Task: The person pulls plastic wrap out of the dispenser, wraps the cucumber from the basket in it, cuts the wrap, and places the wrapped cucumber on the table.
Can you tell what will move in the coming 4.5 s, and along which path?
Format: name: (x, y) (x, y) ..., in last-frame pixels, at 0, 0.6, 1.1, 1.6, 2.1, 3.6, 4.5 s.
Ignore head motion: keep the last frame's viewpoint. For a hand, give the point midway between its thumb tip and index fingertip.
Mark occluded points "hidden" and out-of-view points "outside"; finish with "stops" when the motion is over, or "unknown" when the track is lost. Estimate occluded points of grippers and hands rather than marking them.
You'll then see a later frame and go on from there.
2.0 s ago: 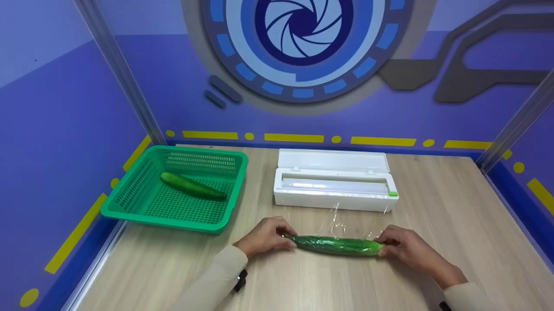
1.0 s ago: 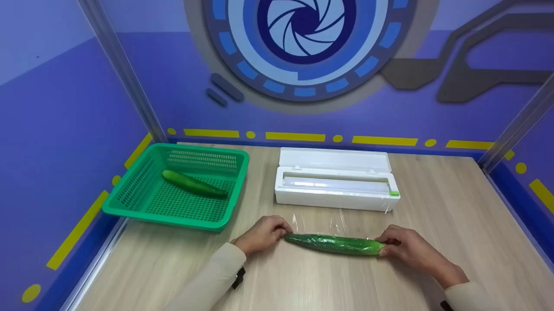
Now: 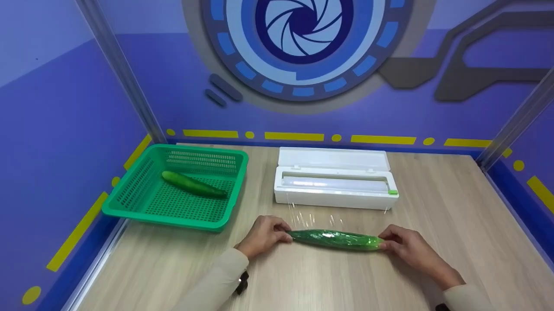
green cucumber: (335, 239) (335, 236) (334, 234) (334, 233) (334, 231) (336, 225) (336, 223)
clear plastic wrap sheet: (335, 220) (335, 218) (334, 216) (334, 216) (334, 214) (336, 211) (336, 209)
left hand: (295, 238) (296, 236) (294, 237) (294, 238) (294, 230) (296, 223) (298, 222)
right hand: (380, 244) (380, 242) (378, 243) (380, 241) (379, 240) (379, 234) (380, 228)

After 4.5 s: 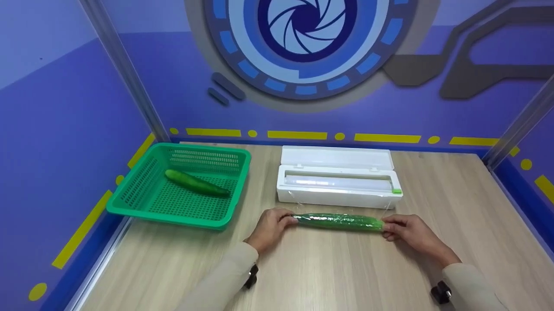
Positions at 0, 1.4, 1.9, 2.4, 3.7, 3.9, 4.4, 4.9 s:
green cucumber: (339, 222) (339, 222) (339, 223) (343, 224) (346, 220) (353, 221) stops
left hand: (301, 221) (302, 226) (302, 227) (301, 227) (302, 221) (303, 215) (320, 204) (343, 197)
right hand: (384, 227) (384, 227) (403, 202) (396, 193) stops

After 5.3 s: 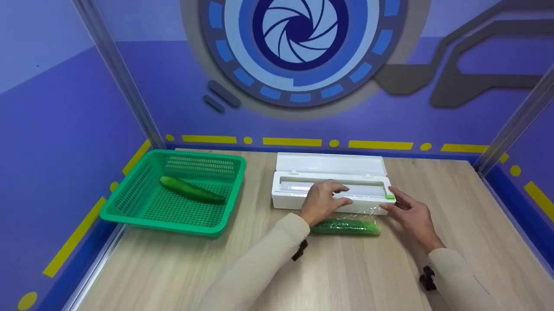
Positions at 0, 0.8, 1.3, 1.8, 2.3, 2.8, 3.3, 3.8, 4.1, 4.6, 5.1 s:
left hand: (353, 199) (371, 195) (382, 196) (386, 197) (388, 197) (389, 199) (385, 199) stops

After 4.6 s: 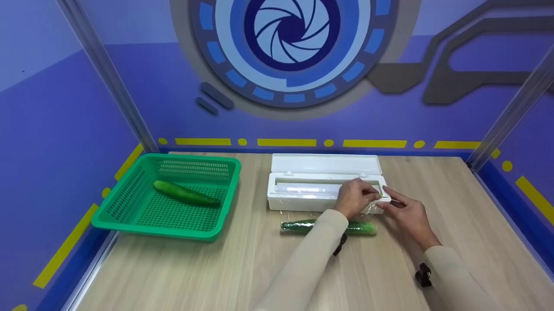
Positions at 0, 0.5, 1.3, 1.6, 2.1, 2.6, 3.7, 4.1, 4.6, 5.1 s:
small green cutter slider: (378, 195) (377, 196) (366, 195) (364, 195) (350, 194) (331, 194) (288, 193) (282, 192) stops
left hand: (381, 198) (377, 198) (366, 197) (362, 197) (349, 196) (332, 195) (289, 193) (282, 194) stops

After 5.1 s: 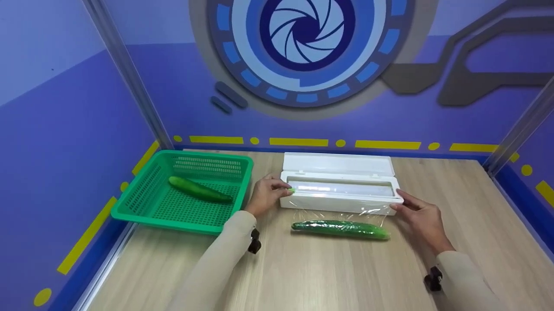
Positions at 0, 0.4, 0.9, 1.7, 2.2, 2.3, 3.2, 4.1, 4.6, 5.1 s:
left hand: (294, 194) (291, 194) (289, 193) (287, 193) (292, 196) (296, 201) (309, 226) (309, 230) (308, 228) (309, 219)

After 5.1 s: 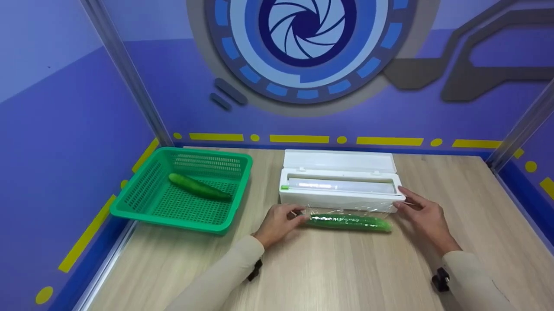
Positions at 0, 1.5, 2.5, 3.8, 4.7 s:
green cucumber: (345, 222) (344, 233) (344, 234) (348, 251) (348, 233)
clear plastic wrap sheet: (345, 212) (346, 216) (348, 226) (351, 257) (349, 233)
left hand: (309, 216) (304, 205) (303, 226) (302, 259) (304, 234)
right hand: (400, 198) (396, 204) (404, 222) (407, 254) (403, 240)

